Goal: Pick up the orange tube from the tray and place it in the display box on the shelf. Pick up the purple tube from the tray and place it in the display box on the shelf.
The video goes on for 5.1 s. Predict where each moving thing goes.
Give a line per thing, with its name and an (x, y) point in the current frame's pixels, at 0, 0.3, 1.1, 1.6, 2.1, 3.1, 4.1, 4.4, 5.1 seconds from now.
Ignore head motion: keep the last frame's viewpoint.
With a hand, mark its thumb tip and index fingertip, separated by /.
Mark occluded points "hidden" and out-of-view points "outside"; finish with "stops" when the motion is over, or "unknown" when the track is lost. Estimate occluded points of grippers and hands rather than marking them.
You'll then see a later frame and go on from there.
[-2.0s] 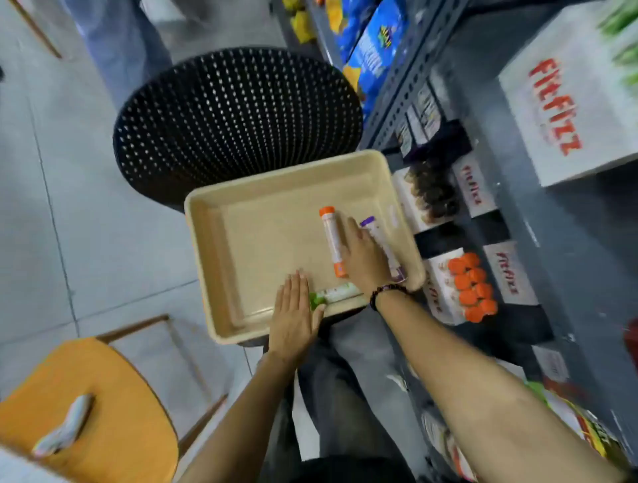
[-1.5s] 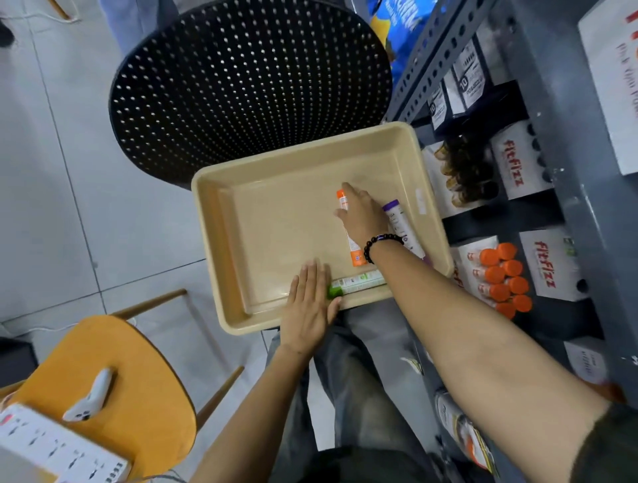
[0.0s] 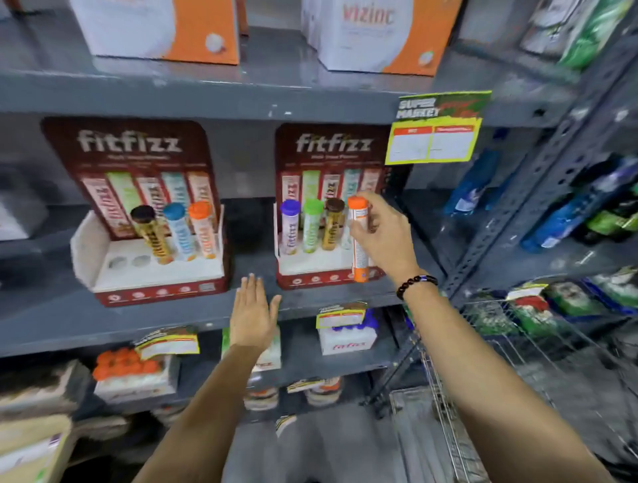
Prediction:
orange-capped white tube: (359, 239) (378, 227) (382, 220) (377, 218) (373, 218) (368, 223) stops
purple-capped white tube: (25, 455) (25, 455) (25, 455) (25, 455) (25, 455) (25, 455) (25, 455) outside outside
left hand: (275, 296)/(255, 278) (275, 296)/(255, 277) (275, 296)/(256, 277) (275, 296)/(256, 277) (275, 296)/(256, 277) (254, 314)/(239, 294) outside outside outside
right hand: (351, 222)/(356, 195) (371, 218)/(375, 193) (387, 214)/(382, 191) (394, 201)/(374, 196) (387, 199)/(367, 196) (324, 212)/(319, 189) outside outside outside

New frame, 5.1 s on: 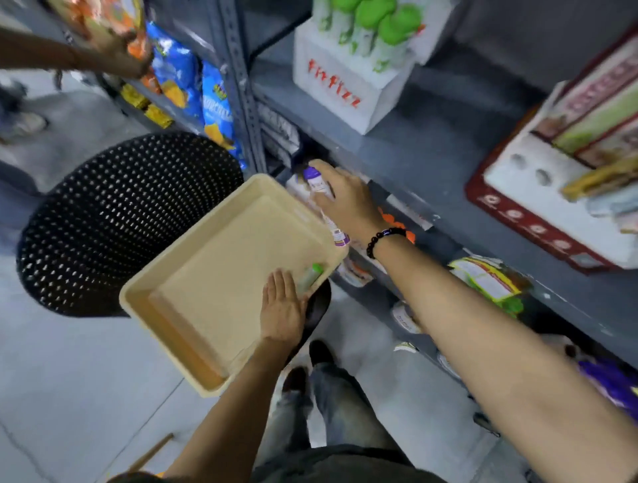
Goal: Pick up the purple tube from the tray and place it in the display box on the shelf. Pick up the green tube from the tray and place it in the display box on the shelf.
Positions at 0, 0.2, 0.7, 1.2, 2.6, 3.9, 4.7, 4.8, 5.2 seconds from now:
purple-capped white tube: (326, 205) (399, 192) (617, 130) (619, 124) (574, 125) stops
green-capped white tube: (310, 278) hidden hidden hidden hidden (295, 293) (355, 182) (394, 163) (617, 136)
left hand: (303, 292)/(284, 270) (345, 265)/(331, 235) (451, 180)/(434, 144) (446, 188)/(428, 153) (431, 187)/(418, 155) (277, 311)/(254, 304) (308, 231)/(286, 213) (330, 208)/(309, 190) (438, 167)/(425, 137)
right hand: (315, 193)/(312, 162) (392, 174)/(403, 133) (620, 105)/outside (637, 123)/outside (608, 57)/outside (311, 268)/(309, 274) (374, 170)/(351, 162) (418, 151)/(391, 138) (637, 121)/(630, 80)

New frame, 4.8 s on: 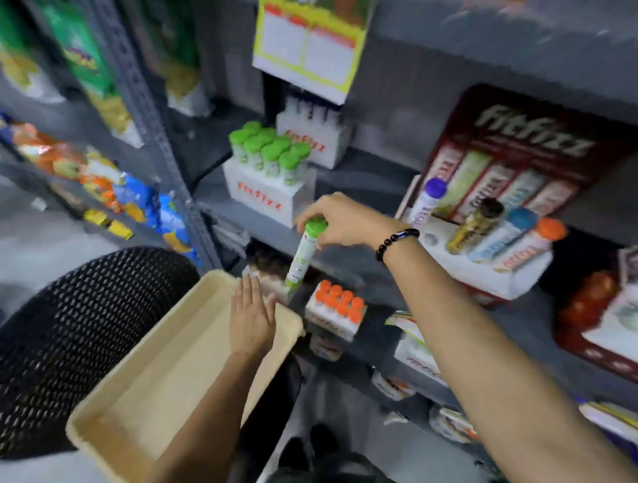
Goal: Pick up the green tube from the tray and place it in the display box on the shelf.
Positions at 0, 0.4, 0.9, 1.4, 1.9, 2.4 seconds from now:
green-capped white tube: (305, 252) (432, 217) (450, 216) (451, 208) stops
left hand: (270, 294)/(252, 280) (350, 245)/(337, 223) (363, 252)/(351, 230) stops
right hand: (323, 240)/(301, 233) (442, 206)/(431, 181) (449, 191)/(456, 178) (461, 184)/(463, 166) (443, 187)/(462, 175) (445, 181)/(461, 171)

